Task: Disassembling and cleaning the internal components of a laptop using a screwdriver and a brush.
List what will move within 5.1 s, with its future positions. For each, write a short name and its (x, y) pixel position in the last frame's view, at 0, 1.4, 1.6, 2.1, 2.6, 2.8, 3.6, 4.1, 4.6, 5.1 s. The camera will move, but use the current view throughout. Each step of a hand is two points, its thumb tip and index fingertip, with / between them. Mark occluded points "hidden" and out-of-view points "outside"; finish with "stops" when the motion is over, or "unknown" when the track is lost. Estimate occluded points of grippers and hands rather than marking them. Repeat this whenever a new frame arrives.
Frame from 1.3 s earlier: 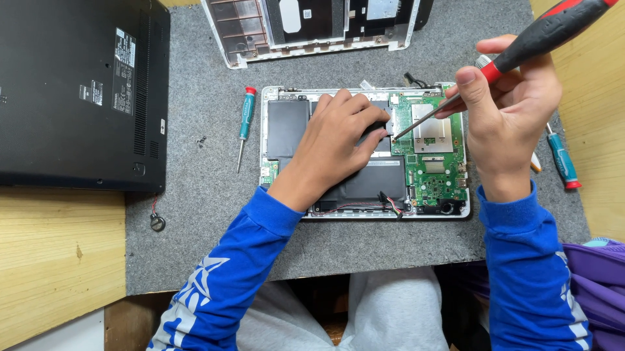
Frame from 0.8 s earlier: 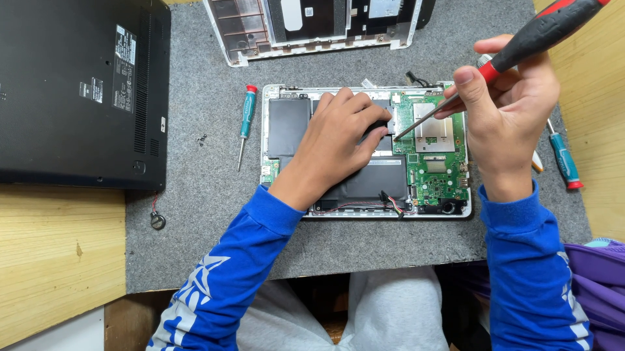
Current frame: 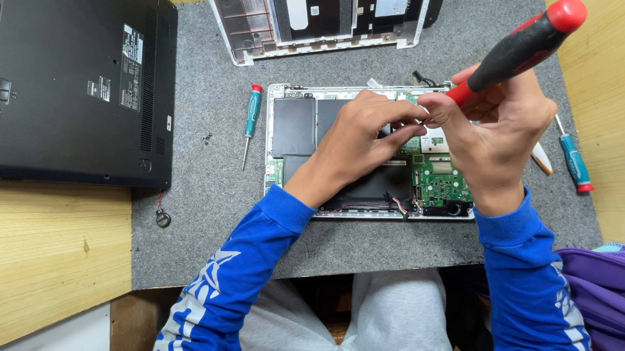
large red and black screwdriver: (483, 78) (470, 72) (461, 68) (478, 70) (464, 66) (474, 71) (479, 73) (465, 66) (475, 73) (475, 77)
right hand: (423, 92)/(461, 84) (430, 107)/(449, 60) (438, 97)/(443, 49) (436, 102)/(449, 68) (428, 101)/(430, 66) (416, 102)/(441, 85) (419, 98)/(448, 89) (434, 106)/(433, 66) (448, 94)/(456, 53) (456, 100)/(455, 45)

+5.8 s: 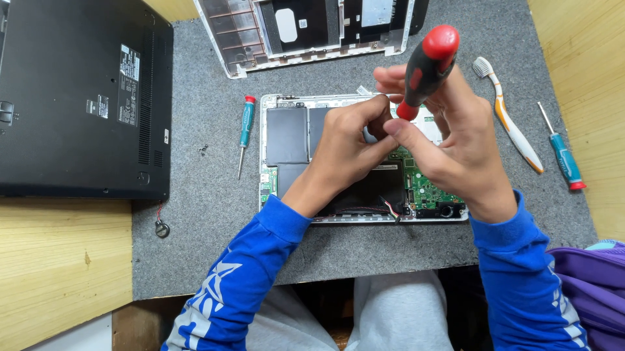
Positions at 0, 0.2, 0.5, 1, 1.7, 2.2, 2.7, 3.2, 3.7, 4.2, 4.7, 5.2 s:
large red and black screwdriver: (418, 90) (407, 91) (398, 83) (436, 84) (419, 87) (418, 91) (402, 99) (386, 98) (407, 100) (443, 95) (440, 85) (409, 92)
left hand: (398, 134)/(378, 135) (397, 133)/(390, 128) (399, 133)/(395, 131) (404, 133)/(395, 138) (406, 134)/(374, 138) (414, 138)/(402, 108) (393, 135)/(390, 130) (391, 133)/(382, 133) (393, 132)/(390, 133) (410, 133)/(407, 130) (403, 130)/(402, 134) (403, 130)/(392, 122)
right hand: (389, 117)/(399, 80) (383, 119)/(387, 83) (392, 111)/(373, 82) (393, 115)/(410, 96) (392, 113)/(391, 77) (408, 116)/(400, 67) (378, 127)/(386, 78) (369, 125)/(370, 101) (375, 127)/(372, 100) (412, 118)/(417, 78) (392, 113)/(400, 85) (387, 123)/(406, 72)

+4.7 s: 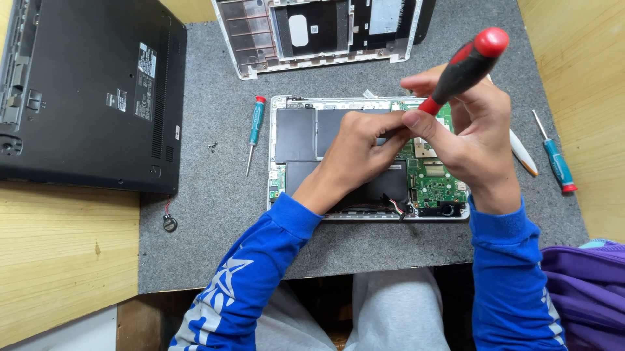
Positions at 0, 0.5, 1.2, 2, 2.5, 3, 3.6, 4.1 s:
large red and black screwdriver: (448, 87) (420, 92) (437, 84) (429, 85) (448, 92) (452, 90) (446, 83) (460, 85)
left hand: (411, 130)/(410, 133) (411, 129)/(401, 122) (411, 134)/(412, 127) (406, 135)/(409, 135) (415, 137)/(415, 138) (412, 136)/(418, 136) (414, 131)/(419, 129) (416, 132)/(426, 128)
right hand: (402, 112)/(410, 86) (398, 121)/(418, 74) (409, 109)/(406, 83) (408, 113)/(408, 75) (407, 115)/(427, 82) (415, 115)/(431, 82) (431, 108)/(434, 63) (428, 109)/(434, 70)

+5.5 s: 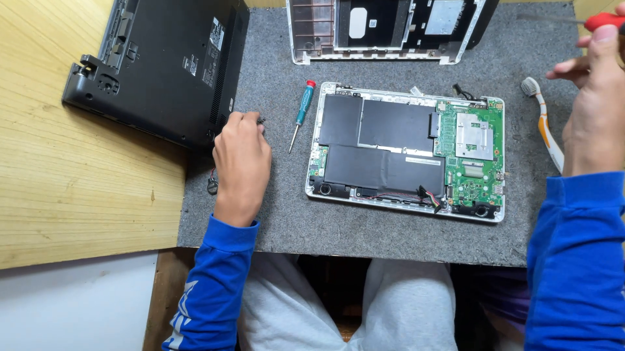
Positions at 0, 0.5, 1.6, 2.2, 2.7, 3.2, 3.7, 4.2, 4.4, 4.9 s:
large red and black screwdriver: (601, 22) (570, 63) (618, 57) (609, 64) (596, 95) (596, 100) (587, 95) (611, 97) (605, 99) (609, 102)
tiny screw: hidden hidden hidden hidden (446, 95) (447, 95) (445, 95) (461, 95) (458, 99) (456, 105)
left hand: (256, 126)/(256, 115) (256, 124)/(258, 126) (342, 78)/(350, 82) (451, 86)/(452, 95) (440, 84)/(440, 102) (442, 88)/(440, 109) (440, 88)/(441, 104) (447, 97)/(457, 98) (451, 101)/(455, 107) (446, 100)/(451, 100)
right hand: (597, 31)/(592, 23) (574, 82)/(560, 54) outside/(616, 54) (604, 56)/(594, 59) (592, 88)/(598, 83) (588, 92)/(603, 91) (574, 87)/(589, 84) (609, 88)/(618, 87) (600, 91)/(612, 89) (604, 92)/(615, 90)

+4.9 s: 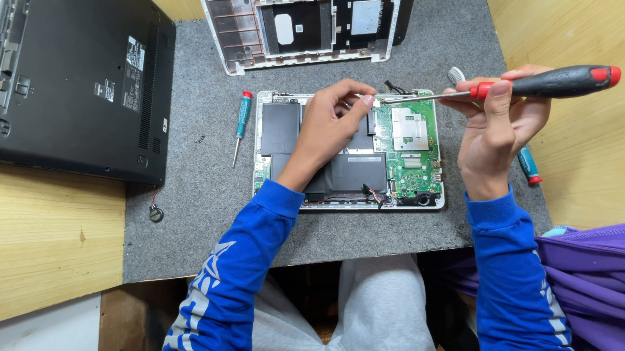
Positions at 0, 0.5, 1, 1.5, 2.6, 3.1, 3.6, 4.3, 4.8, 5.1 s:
large red and black screwdriver: (506, 89) (514, 95) (476, 82) (431, 74) (423, 92) (410, 79) (416, 83) (418, 76) (396, 76) (399, 85)
opened white laptop with exposed green motherboard: (348, 150) (347, 144) (322, 112) stops
tiny screw: (379, 103) (397, 145) (381, 143) (366, 143) hidden hidden hidden hidden hidden hidden
left hand: (370, 99)/(375, 98) (392, 137)/(392, 104) (364, 100)/(359, 71) (362, 133)/(364, 112) (386, 144)/(383, 131) (381, 138)/(385, 125) (385, 136)/(378, 138) (382, 133)/(389, 129) (382, 134)/(379, 136) (384, 136)/(384, 126)
right hand: (499, 80)/(511, 76) (504, 89)/(502, 76) (464, 76)/(465, 63) (414, 75)/(417, 50) (373, 103)/(408, 96) (383, 101)/(407, 74) (382, 115)/(401, 93) (395, 111)/(393, 81) (391, 106)/(389, 76) (371, 113)/(385, 94)

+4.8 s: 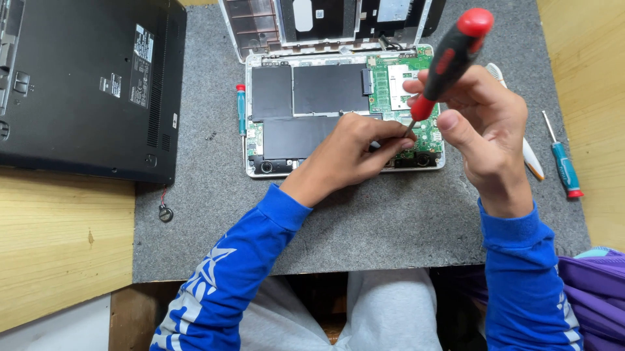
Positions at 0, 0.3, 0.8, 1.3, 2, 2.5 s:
large red and black screwdriver: (436, 84) (438, 93) (462, 89) (479, 93) (450, 85) (450, 97)
left hand: (413, 146)/(409, 148) (415, 148)/(415, 137) (414, 149)/(417, 144) (414, 154)/(419, 139) (411, 142)/(416, 141) (409, 143)/(415, 147)
right hand: (429, 118)/(427, 83) (402, 123)/(420, 102) (413, 124)/(441, 101) (418, 115)/(459, 103) (434, 116)/(431, 82) (416, 133)/(421, 95)

